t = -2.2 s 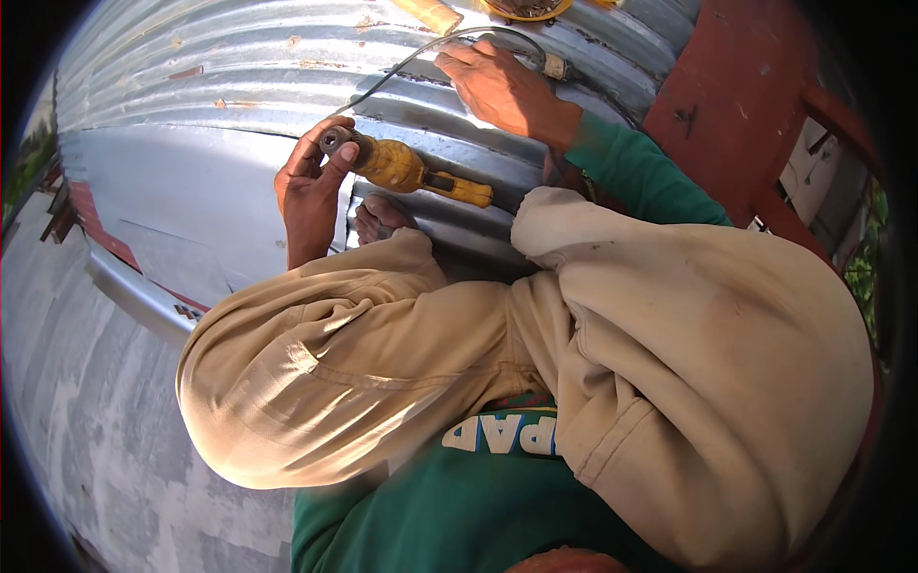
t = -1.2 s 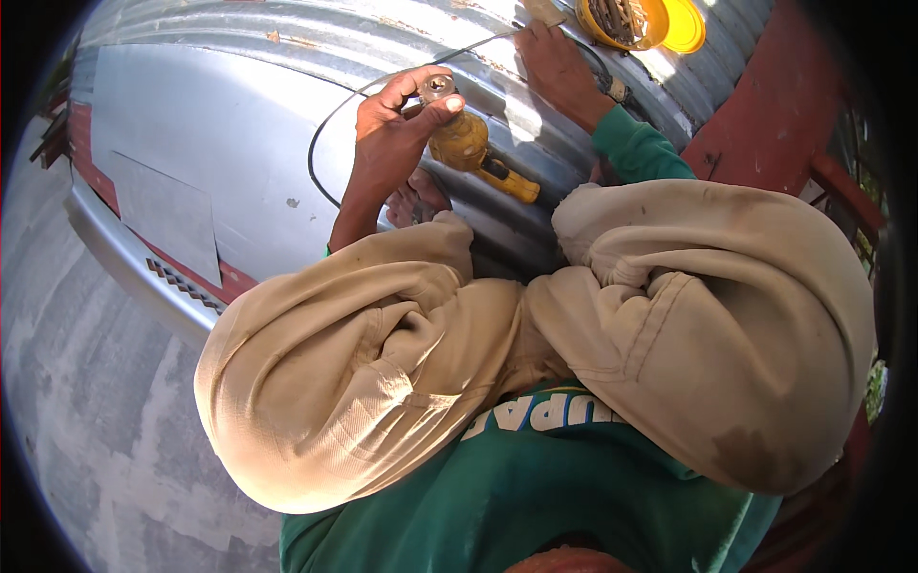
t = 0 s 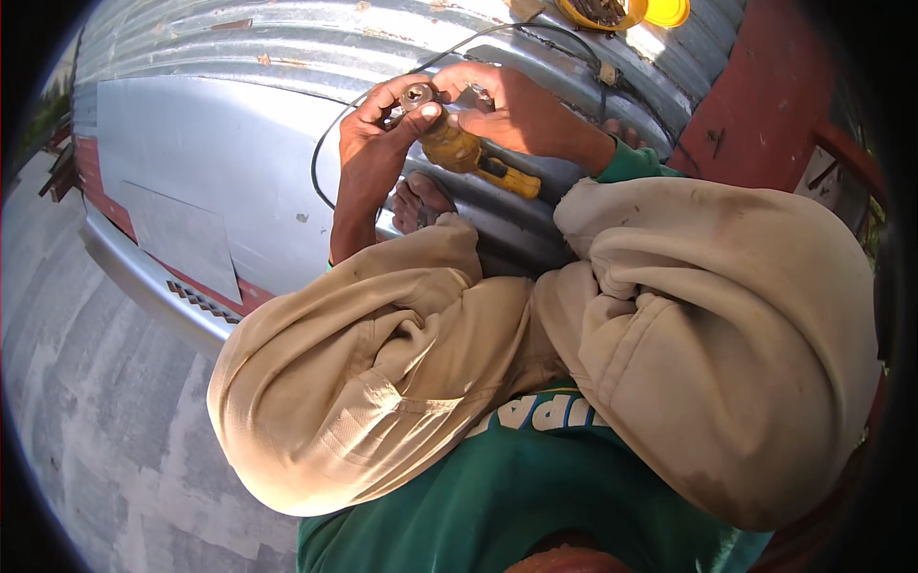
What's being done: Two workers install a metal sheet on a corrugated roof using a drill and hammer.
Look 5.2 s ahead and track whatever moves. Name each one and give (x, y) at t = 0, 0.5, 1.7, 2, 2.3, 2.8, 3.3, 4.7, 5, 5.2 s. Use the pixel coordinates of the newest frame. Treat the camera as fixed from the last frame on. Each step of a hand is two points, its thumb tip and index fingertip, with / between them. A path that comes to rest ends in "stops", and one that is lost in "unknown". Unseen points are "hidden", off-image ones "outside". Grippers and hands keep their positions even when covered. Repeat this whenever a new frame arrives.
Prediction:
small metal drill bit: (416, 95) (413, 97) (413, 95) (442, 76) (481, 51) (554, 105) (426, 64) (406, 78) stops
right hand: (453, 115)/(440, 82) (452, 134)/(455, 91) (485, 150)/(466, 107) (503, 180)/(483, 142) (486, 54)/(469, 56) (525, 93)/(495, 89) (433, 39)/(406, 31) (445, 147)/(429, 88) (479, 128)/(459, 78) (487, 171)/(461, 119)

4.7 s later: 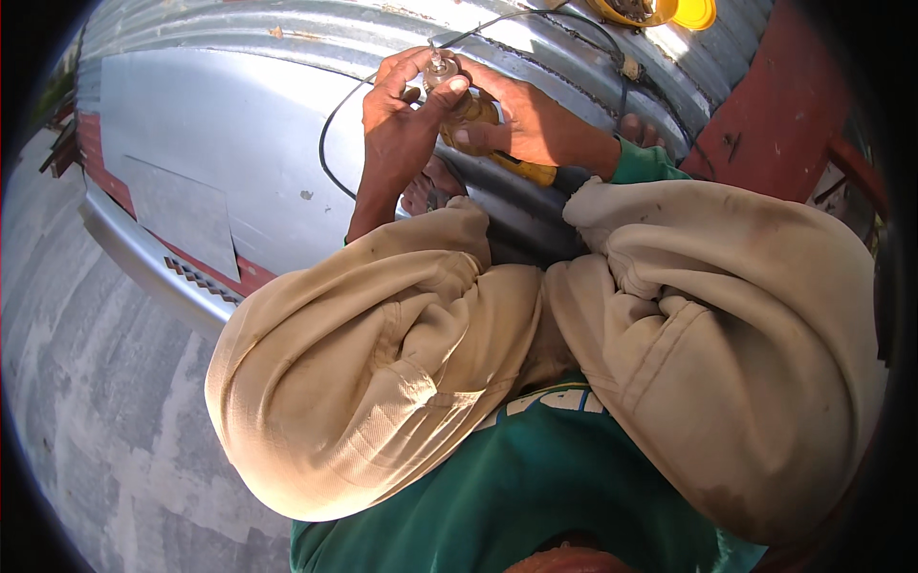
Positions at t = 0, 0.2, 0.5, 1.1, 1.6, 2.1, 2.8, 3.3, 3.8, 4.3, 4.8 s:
yellow corded electric drill: (470, 123) (478, 126) (475, 129) (477, 128) (475, 128) (468, 111) (495, 125) (463, 129) (411, 167) (417, 157) (399, 163)
small metal drill bit: (435, 52) (445, 50) (439, 48) (441, 46) (440, 65) (453, 66) (426, 64) (390, 36) (308, 86) (325, 87) (306, 86)
left hand: (465, 84)/(449, 56) (471, 86)/(455, 59) (469, 86)/(453, 60) (472, 82)/(456, 54) (466, 88)/(456, 55) (480, 91)/(461, 60) (468, 97)/(466, 68) (414, 69)/(424, 53) (316, 105)/(347, 99) (332, 104)/(360, 93) (326, 95)/(353, 93)
right hand: (471, 127)/(458, 65) (507, 110)/(490, 57) (512, 156)/(489, 99) (456, 123)/(436, 78) (428, 111)/(427, 93) (441, 95)/(439, 74) (696, 43)/(691, 31) (652, 100)/(657, 76) (627, 83)/(629, 56) (553, 139)/(546, 118) (595, 150)/(592, 131)

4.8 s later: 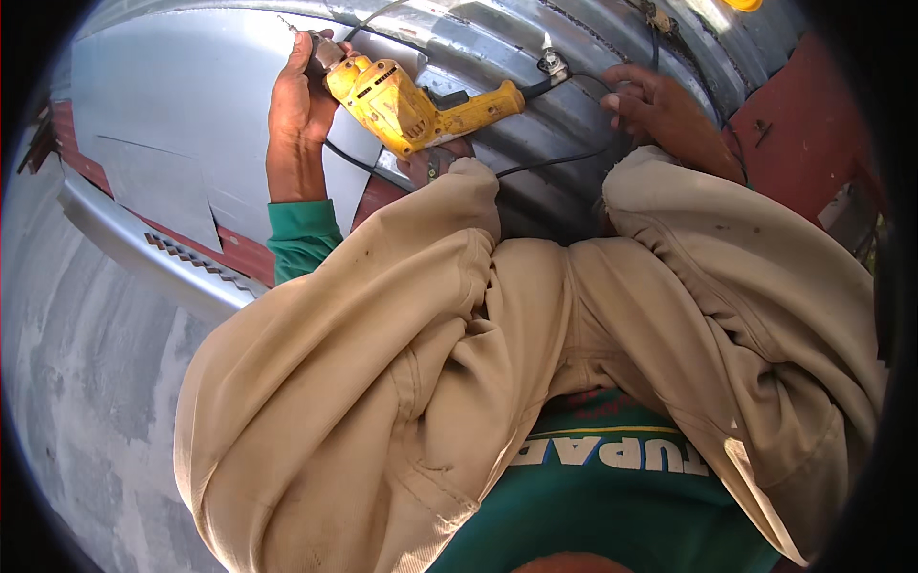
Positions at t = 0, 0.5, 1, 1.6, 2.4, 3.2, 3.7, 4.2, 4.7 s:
yellow corded electric drill: (392, 109) (401, 97) (404, 91) (414, 92) (447, 66) (460, 58) (453, 83) (453, 80) (465, 79)
small metal drill bit: (288, 24) outside outside outside outside outside outside outside outside
metal T-handle chuck key: (762, 130) (762, 130) (762, 130) (731, 94) (618, 8) outside outside outside outside
left hand: (310, 33)/(342, 33) (331, 10)/(355, 15) (349, 12)/(354, 16) (328, 9)/(386, 10) outside outside outside outside outside
right hand: (621, 104)/(617, 86) (763, 150)/(772, 134) (785, 179)/(791, 172) (765, 145)/(774, 149) (605, 19)/(612, 4) outside outside outside outside

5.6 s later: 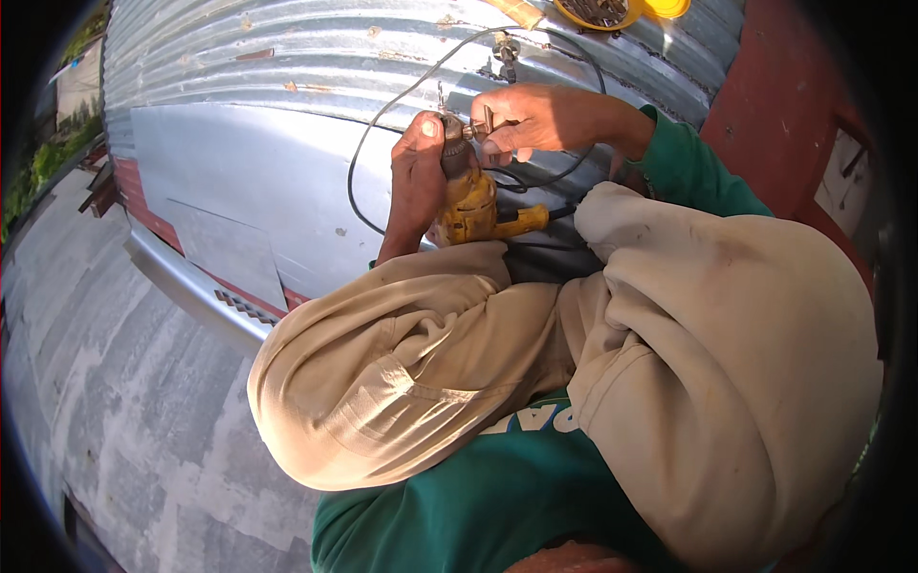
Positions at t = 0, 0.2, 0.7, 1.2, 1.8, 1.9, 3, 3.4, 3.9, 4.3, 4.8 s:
small metal drill bit: (440, 97) (432, 98) (422, 118) (422, 116) (415, 124) (413, 124) (427, 118) (432, 125) (431, 131) (426, 133) (416, 130)
metal T-handle chuck key: (479, 126) (475, 128) (473, 138) (473, 136) (464, 149) (463, 151) (464, 145) (483, 160) (480, 161) (483, 164) (475, 162)
left hand: (429, 116)/(461, 136) (427, 116)/(456, 134) (461, 143)/(453, 143) (466, 145)/(454, 143) (465, 156)/(449, 147) (464, 156)/(448, 148) (448, 158)/(456, 143) (469, 162)/(464, 150) (468, 160)/(459, 150) (470, 158)/(461, 154) (454, 155)/(452, 154)
right hand: (488, 142)/(487, 137) (480, 144)/(485, 141) (472, 161)/(475, 156) (481, 158)/(473, 154) (494, 141)/(470, 118) (497, 137)/(479, 112) (498, 155)/(478, 147) (475, 140)/(474, 159) (494, 167)/(482, 147) (466, 150)/(481, 180) (468, 148)/(465, 166)

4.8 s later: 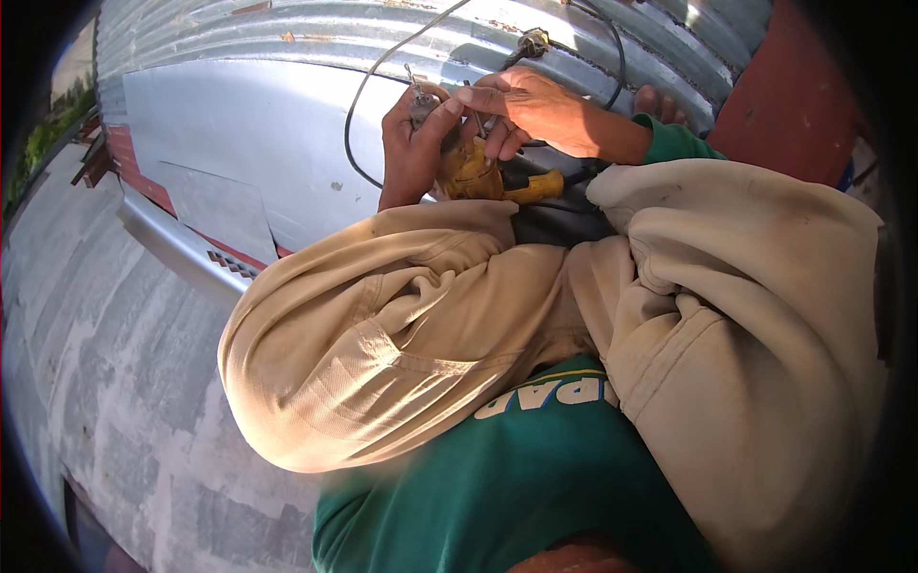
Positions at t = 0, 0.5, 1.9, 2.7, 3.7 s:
small metal drill bit: (412, 77) (404, 80) (376, 70) (353, 19) (370, 14)
metal T-handle chuck key: (473, 112) (457, 109) (437, 98) (418, 47) (414, 41)
left hand: (451, 103)/(450, 103) (442, 102)/(445, 103) (410, 85)/(427, 95) (389, 35)/(417, 48) (340, 21)/(429, 60)
right hand: (466, 96)/(463, 116) (472, 128)/(448, 87) (444, 115)/(416, 76) (421, 63)/(405, 28) (417, 56)/(412, 46)

